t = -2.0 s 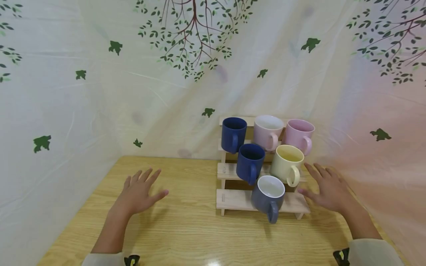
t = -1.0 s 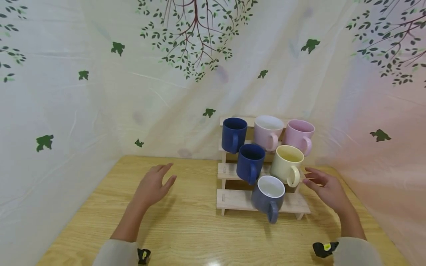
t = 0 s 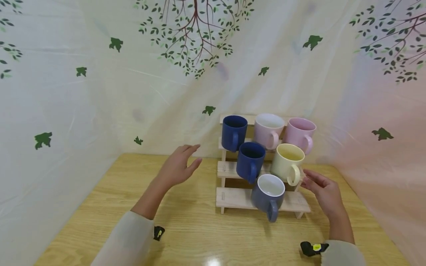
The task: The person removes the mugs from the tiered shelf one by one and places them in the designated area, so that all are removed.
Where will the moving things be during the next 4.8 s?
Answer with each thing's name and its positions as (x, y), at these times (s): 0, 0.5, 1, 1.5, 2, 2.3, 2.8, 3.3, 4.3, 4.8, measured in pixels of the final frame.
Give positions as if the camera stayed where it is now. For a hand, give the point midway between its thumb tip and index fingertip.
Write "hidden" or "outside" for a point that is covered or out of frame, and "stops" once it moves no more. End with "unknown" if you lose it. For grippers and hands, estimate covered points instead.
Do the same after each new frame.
dark blue mug: (234, 133) (234, 133) (234, 133) (234, 132) (234, 132) (235, 133) (233, 133) (228, 134) (190, 133) (169, 138)
left hand: (202, 153) (219, 145) (230, 142) (236, 140) (237, 139) (238, 140) (232, 139) (223, 140) (185, 140) (165, 144)

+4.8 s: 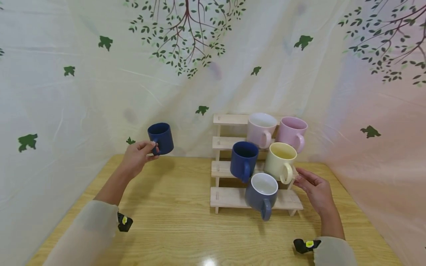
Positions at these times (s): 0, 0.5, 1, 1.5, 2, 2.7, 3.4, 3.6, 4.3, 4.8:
dark blue mug: (161, 138) (147, 145) (140, 152) (136, 157) stops
left hand: (158, 144) (145, 151) (138, 157) (133, 162) (129, 163) (129, 148) (162, 132) (173, 131) (211, 133) (237, 140)

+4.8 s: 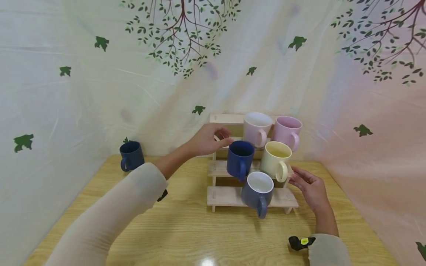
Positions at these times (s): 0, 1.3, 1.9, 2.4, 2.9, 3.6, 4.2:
pale pink mug with white interior: (257, 129) (257, 129) (258, 129) (257, 129) (259, 129) (260, 123) (243, 112)
left hand: (232, 138) (266, 142) (268, 139) (268, 137) (266, 136) (261, 132) (245, 121)

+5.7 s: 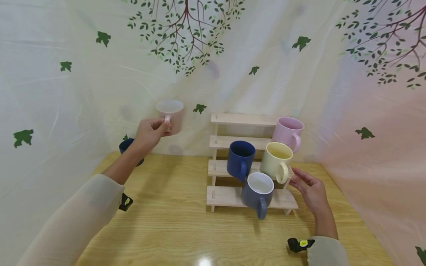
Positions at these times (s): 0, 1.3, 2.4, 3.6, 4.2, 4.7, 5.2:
pale pink mug with white interior: (170, 117) (156, 146) (153, 150) stops
left hand: (171, 123) (156, 150) (152, 158) (147, 148) (167, 137) (189, 134) (211, 132)

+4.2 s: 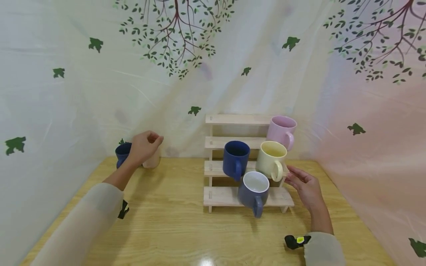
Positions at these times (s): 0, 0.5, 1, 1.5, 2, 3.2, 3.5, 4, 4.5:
left hand: (162, 139) (184, 136) (206, 133) (229, 133) (252, 137) (286, 134) (288, 134) (291, 138) (294, 141)

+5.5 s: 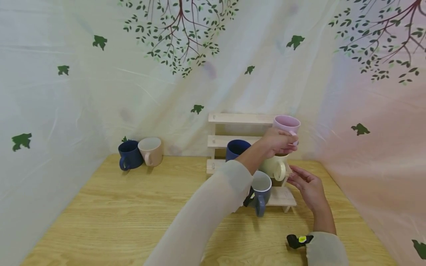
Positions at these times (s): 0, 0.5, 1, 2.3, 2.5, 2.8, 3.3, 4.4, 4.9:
lilac pink mug: (286, 132) (287, 130) (287, 130) (275, 112) (265, 110) (246, 108) (213, 108) (182, 137) (176, 148)
left hand: (299, 139) (299, 140) (297, 136) (282, 122) (271, 121) (252, 120) (218, 121) (182, 144) (176, 154)

